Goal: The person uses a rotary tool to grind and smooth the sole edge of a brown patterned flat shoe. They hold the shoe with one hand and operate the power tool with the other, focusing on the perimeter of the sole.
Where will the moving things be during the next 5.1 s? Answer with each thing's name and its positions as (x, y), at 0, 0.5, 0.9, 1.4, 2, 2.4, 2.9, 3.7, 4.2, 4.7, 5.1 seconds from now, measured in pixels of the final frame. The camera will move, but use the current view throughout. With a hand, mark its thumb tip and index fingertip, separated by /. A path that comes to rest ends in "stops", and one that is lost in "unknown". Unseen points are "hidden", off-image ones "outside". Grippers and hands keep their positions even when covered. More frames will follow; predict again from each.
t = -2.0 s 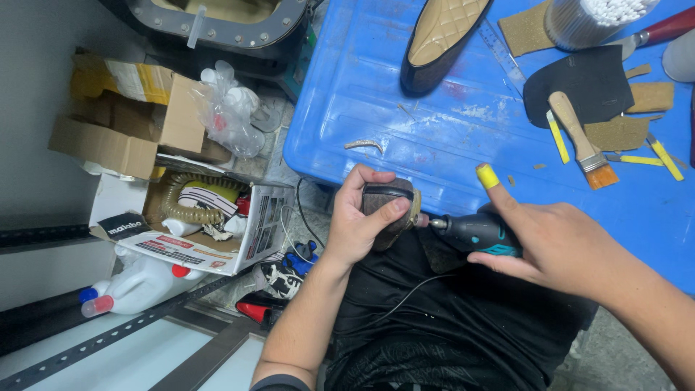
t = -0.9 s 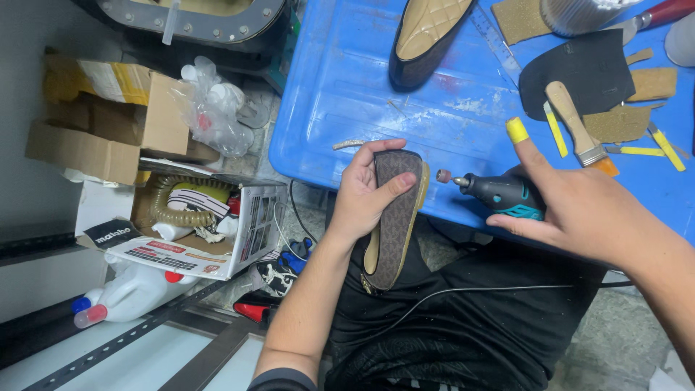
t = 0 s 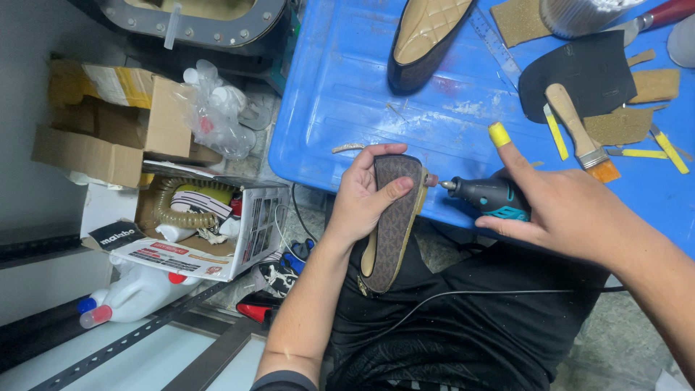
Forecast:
teal and black rotary tool: (502, 199) (503, 204) (500, 203) (499, 209) (503, 200) (502, 204) (498, 204) (500, 207) (496, 216) (499, 211) (495, 219)
right hand: (481, 230)/(495, 128) (480, 234)/(493, 131) (480, 234)/(495, 136) (478, 238)/(491, 140) (479, 231)/(499, 134) (478, 234)/(494, 135) (477, 235)/(492, 138) (477, 237)/(494, 141) (475, 243)/(486, 146) (474, 241)/(490, 148) (475, 246)/(481, 152)

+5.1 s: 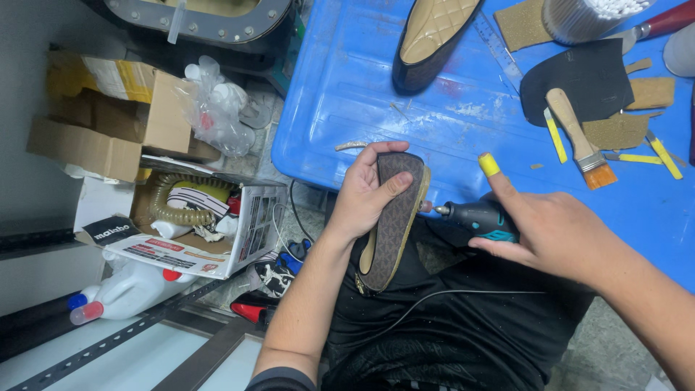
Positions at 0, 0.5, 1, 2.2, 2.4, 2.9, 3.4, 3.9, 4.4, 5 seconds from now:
teal and black rotary tool: (494, 220) (504, 201) (502, 203) (501, 207) (499, 210) (506, 202) (501, 204) stops
right hand: (473, 247)/(481, 154) (480, 230)/(502, 134) (478, 232)/(499, 139) (481, 236)/(496, 144) (476, 238)/(492, 143) (489, 233)/(511, 141) (477, 232)/(495, 139) (478, 236)/(492, 142) (478, 236)/(495, 143) (478, 240)/(495, 149)

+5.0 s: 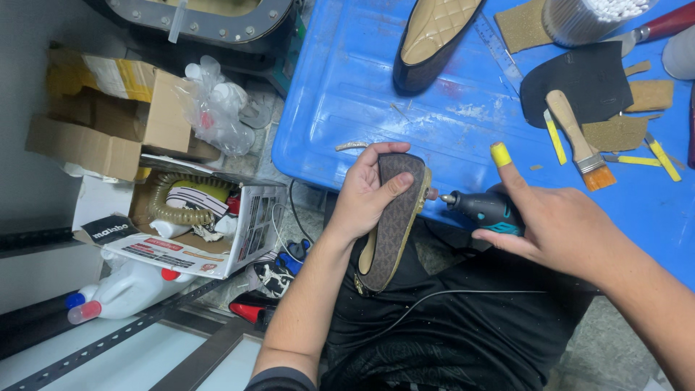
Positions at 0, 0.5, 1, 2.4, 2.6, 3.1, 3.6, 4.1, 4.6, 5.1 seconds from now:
brown patterned flat shoe: (394, 220) (394, 222) (394, 221) (393, 221) (393, 221) (419, 187) (424, 188) stops
teal and black rotary tool: (500, 212) (495, 221) (498, 214) (492, 227) (494, 224) (565, 213) (586, 215) (558, 207) (549, 201) (546, 200)
left hand: (410, 178)/(407, 149) (410, 178)/(406, 149) (410, 177)/(407, 149) (410, 177)/(407, 149) (409, 176)/(406, 148) (471, 141)/(468, 97) (482, 166)/(488, 127) (466, 169)/(489, 129) (457, 159)/(489, 126) (457, 159)/(490, 125)
right hand: (478, 242)/(496, 152) (472, 248)/(484, 153) (476, 243)/(495, 151) (470, 253)/(479, 162) (479, 251)/(489, 165) (533, 233)/(594, 139) (555, 233)/(630, 147) (525, 224)/(591, 143) (518, 218)/(576, 136) (512, 218)/(570, 133)

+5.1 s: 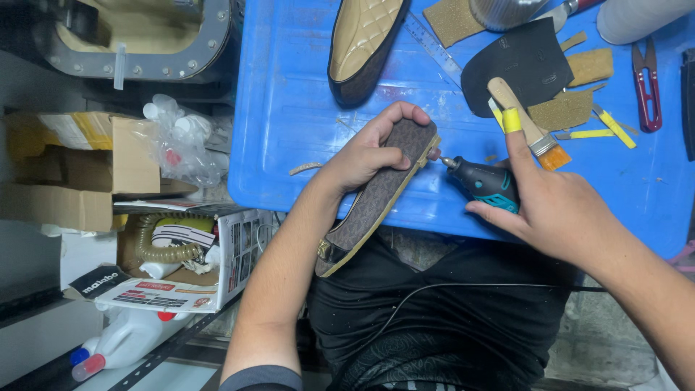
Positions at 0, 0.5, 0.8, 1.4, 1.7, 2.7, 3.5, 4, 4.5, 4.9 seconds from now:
teal and black rotary tool: (496, 189) (493, 193) (492, 193) (490, 195) (491, 193) (490, 194) (501, 187) (551, 199) (561, 198) (555, 198)
left hand: (402, 162)/(428, 123) (401, 163)/(427, 122) (401, 162)/(427, 121) (402, 162)/(426, 121) (402, 162)/(426, 121) (401, 161)/(426, 121) (400, 162)/(426, 122) (414, 173)/(411, 136) (414, 166)/(415, 153) (429, 167)/(407, 107)
right hand: (468, 211)/(507, 117) (467, 215)/(506, 118) (466, 215)/(503, 120) (466, 218)/(501, 123) (466, 216)/(501, 123) (465, 217)/(502, 126) (473, 207)/(523, 114) (542, 182)/(551, 102) (589, 175)/(537, 119) (579, 178)/(536, 113)

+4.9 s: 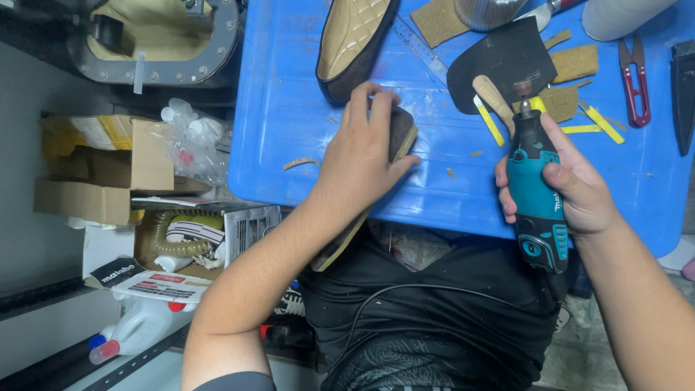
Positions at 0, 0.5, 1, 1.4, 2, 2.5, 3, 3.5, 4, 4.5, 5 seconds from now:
brown patterned flat shoe: (371, 193) (319, 199) (261, 254) (356, 186) (413, 121) (404, 120) (390, 133) (265, 275) (307, 254) (301, 243) (321, 242)
teal and black rotary tool: (536, 190) (541, 187) (523, 178) (577, 175) (536, 186) (504, 200) (531, 191) (441, 214) (428, 227) (405, 236) (413, 243)
left hand: (414, 159)/(392, 100) (331, 224)/(291, 130) (296, 291)/(224, 246) (302, 241)/(361, 207) (422, 223)/(377, 192) (403, 191)/(366, 199) (388, 223)/(365, 201) (290, 319)/(267, 310) (327, 278)/(312, 281) (320, 264)/(299, 261) (339, 271)/(318, 263)
right hand: (554, 168)/(521, 110) (558, 161)/(525, 118) (521, 163)/(516, 115) (555, 170)/(590, 85) (512, 212)/(547, 109) (484, 225)/(500, 135) (512, 216)/(555, 104) (435, 246)/(427, 125) (423, 259)/(401, 157) (406, 261)/(380, 173) (408, 271)/(382, 179)

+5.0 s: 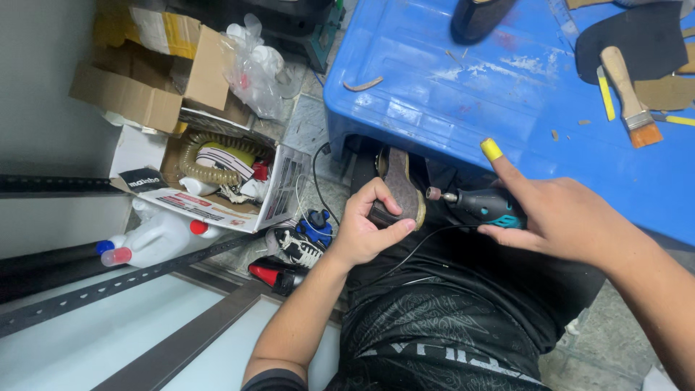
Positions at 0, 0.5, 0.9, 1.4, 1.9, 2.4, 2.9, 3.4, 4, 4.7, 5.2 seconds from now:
teal and black rotary tool: (498, 210) (488, 215) (486, 217) (487, 221) (485, 226) (483, 227) (485, 218) (482, 222) (481, 224) (495, 212) (488, 209)
left hand: (410, 223)/(390, 210) (404, 219)/(384, 208) (405, 219)/(384, 208) (405, 217)/(384, 206) (404, 217)/(383, 206) (404, 215)/(383, 206) (403, 216)/(381, 206) (403, 215)/(381, 206) (401, 215)/(380, 205) (402, 205)/(382, 195) (404, 200)/(385, 190)
right hand: (482, 237)/(484, 140) (472, 241)/(472, 150) (471, 243)/(471, 152) (471, 246)/(470, 155) (469, 252)/(467, 157) (468, 252)/(466, 159) (470, 245)/(472, 153) (466, 246)/(468, 152) (466, 252)/(466, 158) (476, 241)/(485, 143) (472, 236)/(475, 137)

